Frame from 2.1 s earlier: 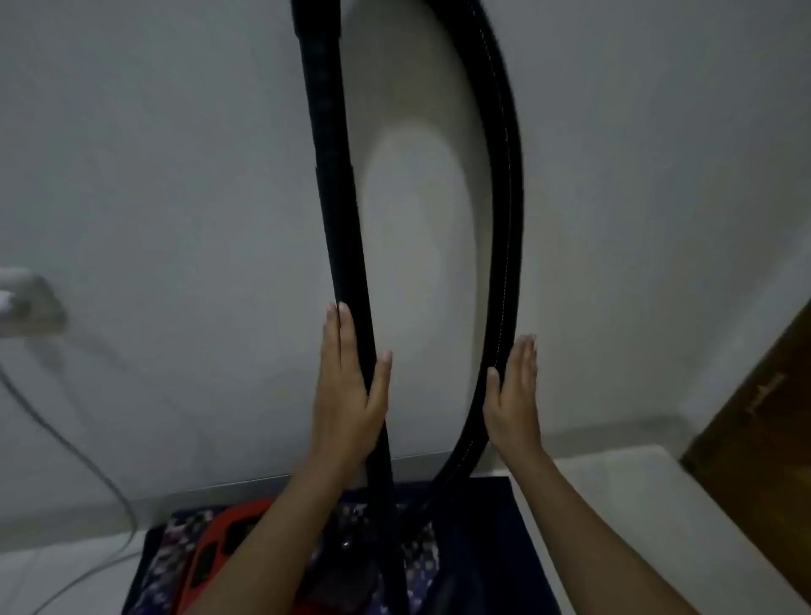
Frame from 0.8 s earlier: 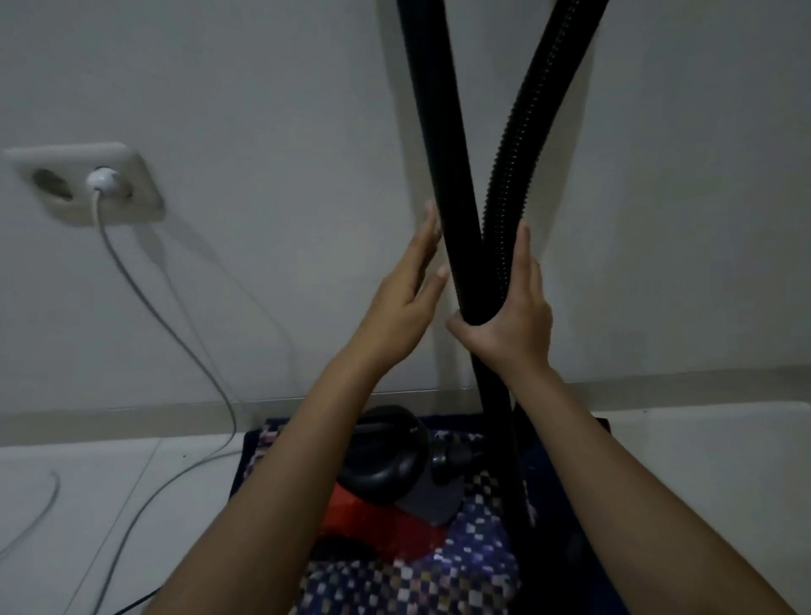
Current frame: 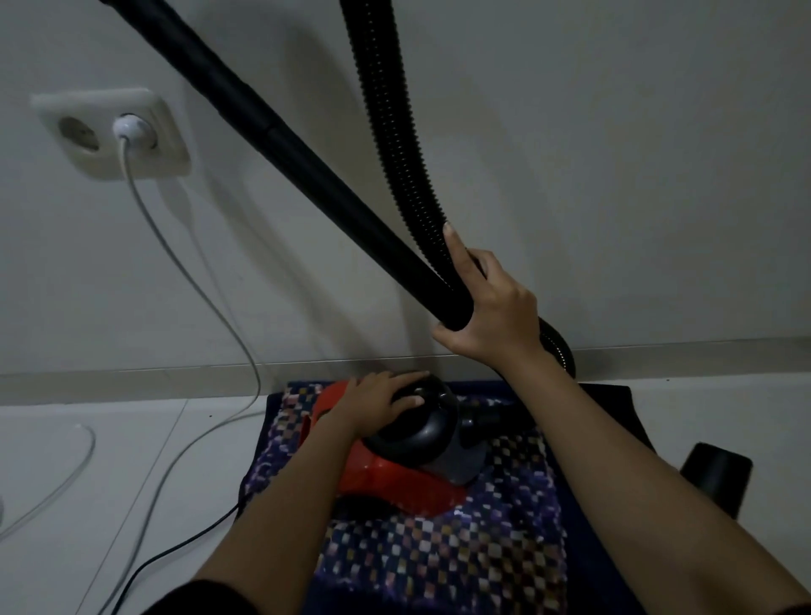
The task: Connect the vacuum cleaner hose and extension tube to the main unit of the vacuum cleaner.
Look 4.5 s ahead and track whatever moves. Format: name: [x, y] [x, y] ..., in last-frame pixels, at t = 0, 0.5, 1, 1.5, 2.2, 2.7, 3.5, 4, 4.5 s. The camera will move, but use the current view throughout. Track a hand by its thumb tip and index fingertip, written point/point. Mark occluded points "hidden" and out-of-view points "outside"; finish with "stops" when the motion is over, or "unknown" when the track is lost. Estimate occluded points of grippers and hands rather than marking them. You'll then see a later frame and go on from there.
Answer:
black vacuum wand with hose and floor nozzle: [437, 298] [501, 291] hidden hidden hidden hidden hidden hidden hidden
red and black vacuum cleaner body: [387, 450] [398, 489] hidden hidden hidden hidden hidden hidden hidden
left hand: [421, 396]/[426, 367] [459, 426]/[469, 391] unknown
right hand: [433, 322]/[445, 229] [491, 336]/[493, 189] unknown

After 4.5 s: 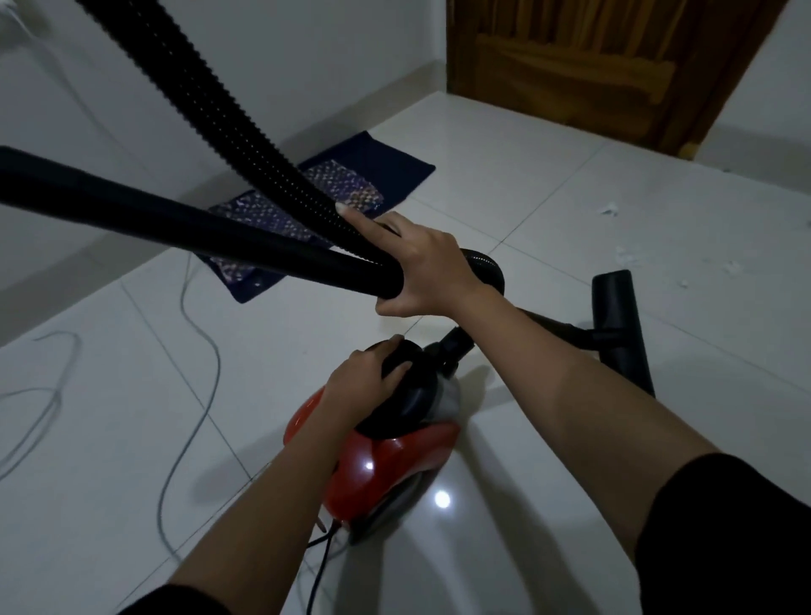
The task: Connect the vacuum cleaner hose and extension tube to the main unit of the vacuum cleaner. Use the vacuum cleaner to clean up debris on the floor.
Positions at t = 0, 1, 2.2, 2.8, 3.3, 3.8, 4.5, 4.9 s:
black vacuum wand with hose and floor nozzle: [383, 279] [318, 329] [307, 337] [305, 340] [290, 323] [261, 311] [345, 303] [413, 322]
left hand: [406, 359]/[399, 328] [295, 438]/[298, 420] [309, 450]/[283, 434] [311, 444]/[301, 430] [110, 262]/[126, 254] [158, 303]/[163, 275] [230, 272]/[219, 298] [319, 294]/[297, 315]
right hand: [381, 301]/[345, 210] [320, 351]/[274, 264] [301, 356]/[263, 272] [300, 360]/[257, 274] [305, 350]/[260, 255] [292, 346]/[256, 252] [402, 324]/[403, 278] [421, 316]/[452, 338]

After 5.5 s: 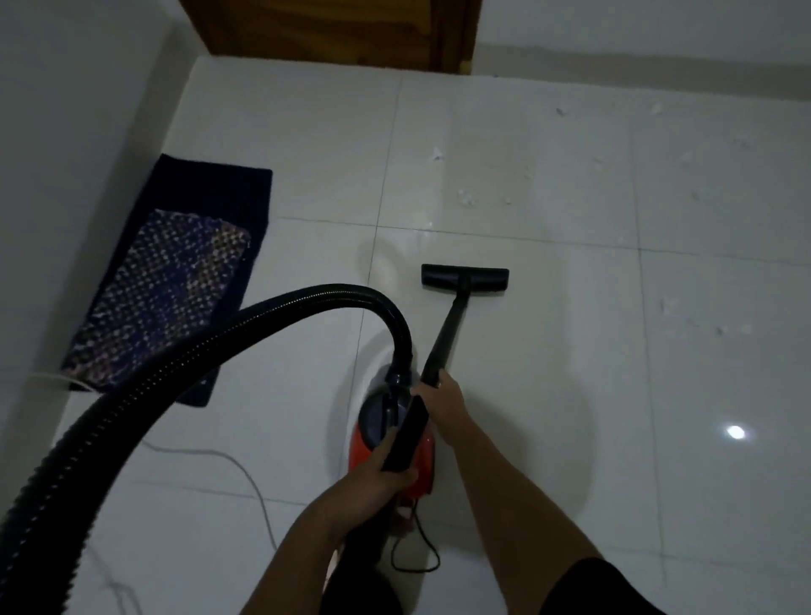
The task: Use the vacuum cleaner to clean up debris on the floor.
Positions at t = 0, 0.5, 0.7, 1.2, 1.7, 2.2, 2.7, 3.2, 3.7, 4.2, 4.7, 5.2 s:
black vacuum wand with hose and floor nozzle: [430, 378] [415, 390] [415, 383] [430, 387] [456, 367] [470, 339] [466, 300] [463, 281] [465, 259] [460, 226] [453, 193] [453, 183]
left hand: [420, 471]/[416, 419] [407, 476]/[407, 449] [401, 484]/[398, 436] [432, 469]/[430, 422] [463, 458]/[451, 399] [493, 425]/[484, 378] [475, 367]/[470, 328] [469, 343]/[464, 310] [471, 316]/[463, 284] [470, 273]/[459, 245] [464, 238]/[450, 212] [458, 225]/[447, 197]
right hand: [409, 390]/[417, 378] [400, 402]/[405, 382] [397, 398]/[403, 376] [408, 395]/[419, 372] [435, 381]/[452, 360] [454, 357]/[465, 335] [447, 321]/[463, 304] [442, 304]/[456, 289] [443, 283]/[453, 272] [441, 250]/[447, 237] [440, 215]/[446, 205] [438, 205]/[444, 195]

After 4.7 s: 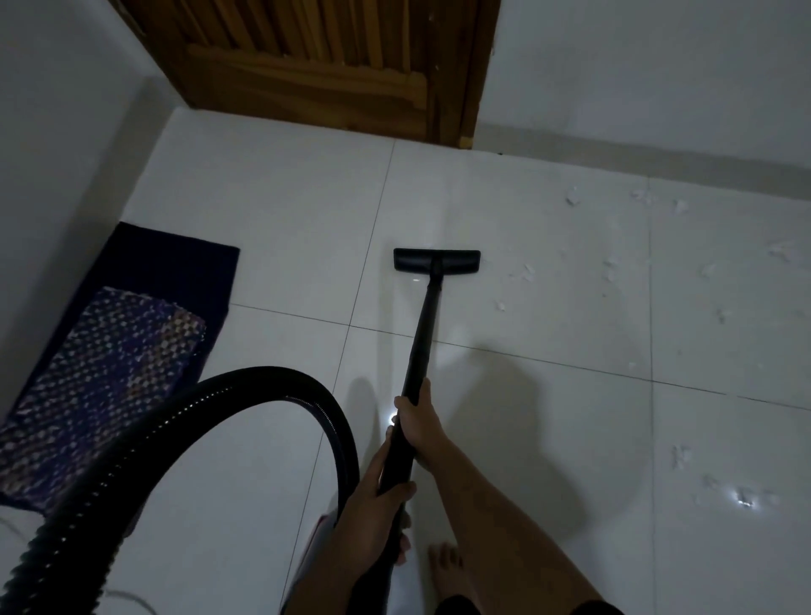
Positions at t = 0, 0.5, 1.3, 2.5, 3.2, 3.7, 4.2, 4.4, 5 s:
black vacuum wand with hose and floor nozzle: [413, 383] [415, 367] [392, 443] [434, 440] [482, 379] [501, 336] [514, 305] [522, 290] [554, 252]
left hand: [411, 484]/[400, 427] [406, 462]/[399, 404] [355, 575]/[366, 504] [408, 551]/[404, 482] [459, 487]/[460, 425] [492, 417]/[486, 380] [502, 365]/[498, 338] [506, 350]/[502, 323] [545, 306]/[537, 289]
right hand: [396, 403]/[409, 376] [395, 386]/[409, 360] [370, 459]/[384, 429] [408, 456]/[430, 428] [454, 401]/[474, 377] [476, 351]/[500, 335] [490, 322]/[514, 310] [501, 309]/[517, 296] [533, 267]/[543, 259]

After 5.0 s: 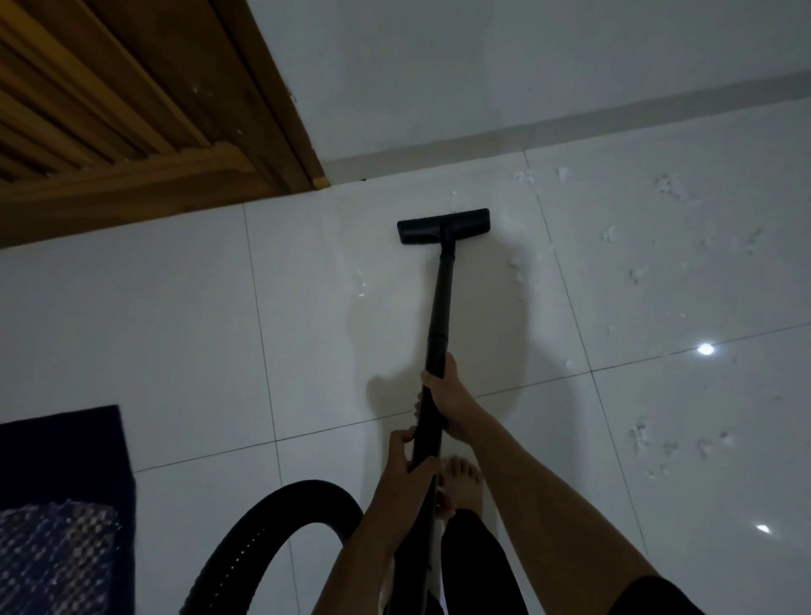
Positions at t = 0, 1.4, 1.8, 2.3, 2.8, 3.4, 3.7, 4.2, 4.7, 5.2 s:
black vacuum wand with hose and floor nozzle: [436, 359] [499, 279] [526, 281] [553, 277] [575, 264] [585, 262] [595, 266] [596, 272] [578, 290] [564, 331]
left hand: [440, 461]/[428, 430] [511, 359]/[497, 331] [546, 369]/[524, 338] [572, 361]/[556, 332] [595, 341]/[580, 312] [608, 334]/[597, 305] [618, 342]/[606, 308] [623, 348]/[612, 314] [608, 369]/[596, 338] [594, 423]/[575, 388]
right hand: [421, 376]/[432, 351] [481, 300]/[497, 282] [507, 304]/[525, 283] [534, 294]/[553, 275] [554, 281]/[569, 264] [562, 280]/[575, 263] [572, 285]/[588, 266] [572, 290]/[588, 273] [553, 307]/[566, 289] [541, 348]/[553, 326]

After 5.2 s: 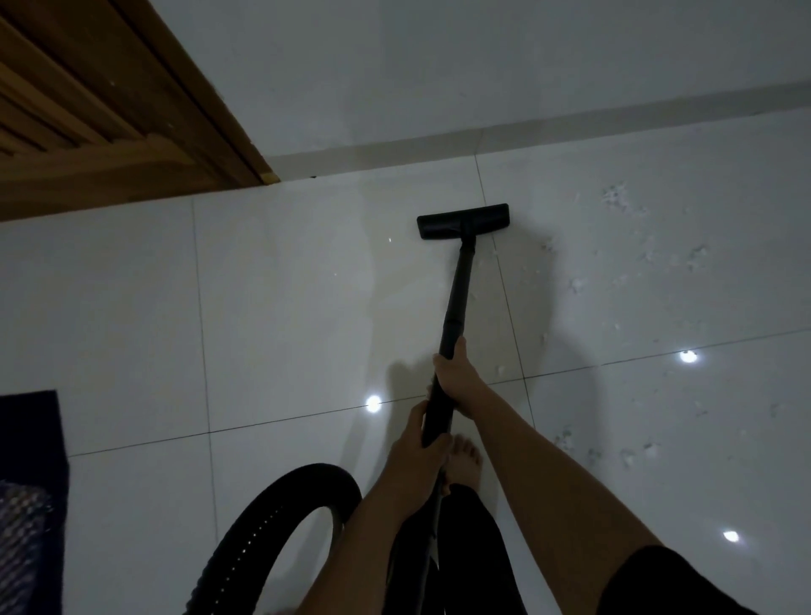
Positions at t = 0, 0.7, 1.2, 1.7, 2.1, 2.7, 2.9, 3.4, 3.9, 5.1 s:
black vacuum wand with hose and floor nozzle: [450, 342] [441, 400] [470, 423] [475, 447] [465, 478] [443, 491] [438, 480] [458, 504] [485, 565] outside
left hand: [451, 435]/[445, 399] [441, 511]/[436, 467] [478, 545]/[468, 500] [471, 567]/[467, 523] outside/[458, 570] outside/[442, 598] [433, 604]/[438, 581] outside/[456, 604] outside outside
right hand: [433, 357]/[455, 335] [423, 414]/[453, 386] [451, 434]/[477, 403] [455, 456]/[481, 424] [441, 487]/[467, 453] [420, 491]/[450, 454] [415, 481]/[446, 446] [431, 510]/[461, 473] [458, 564]/[489, 525] outside

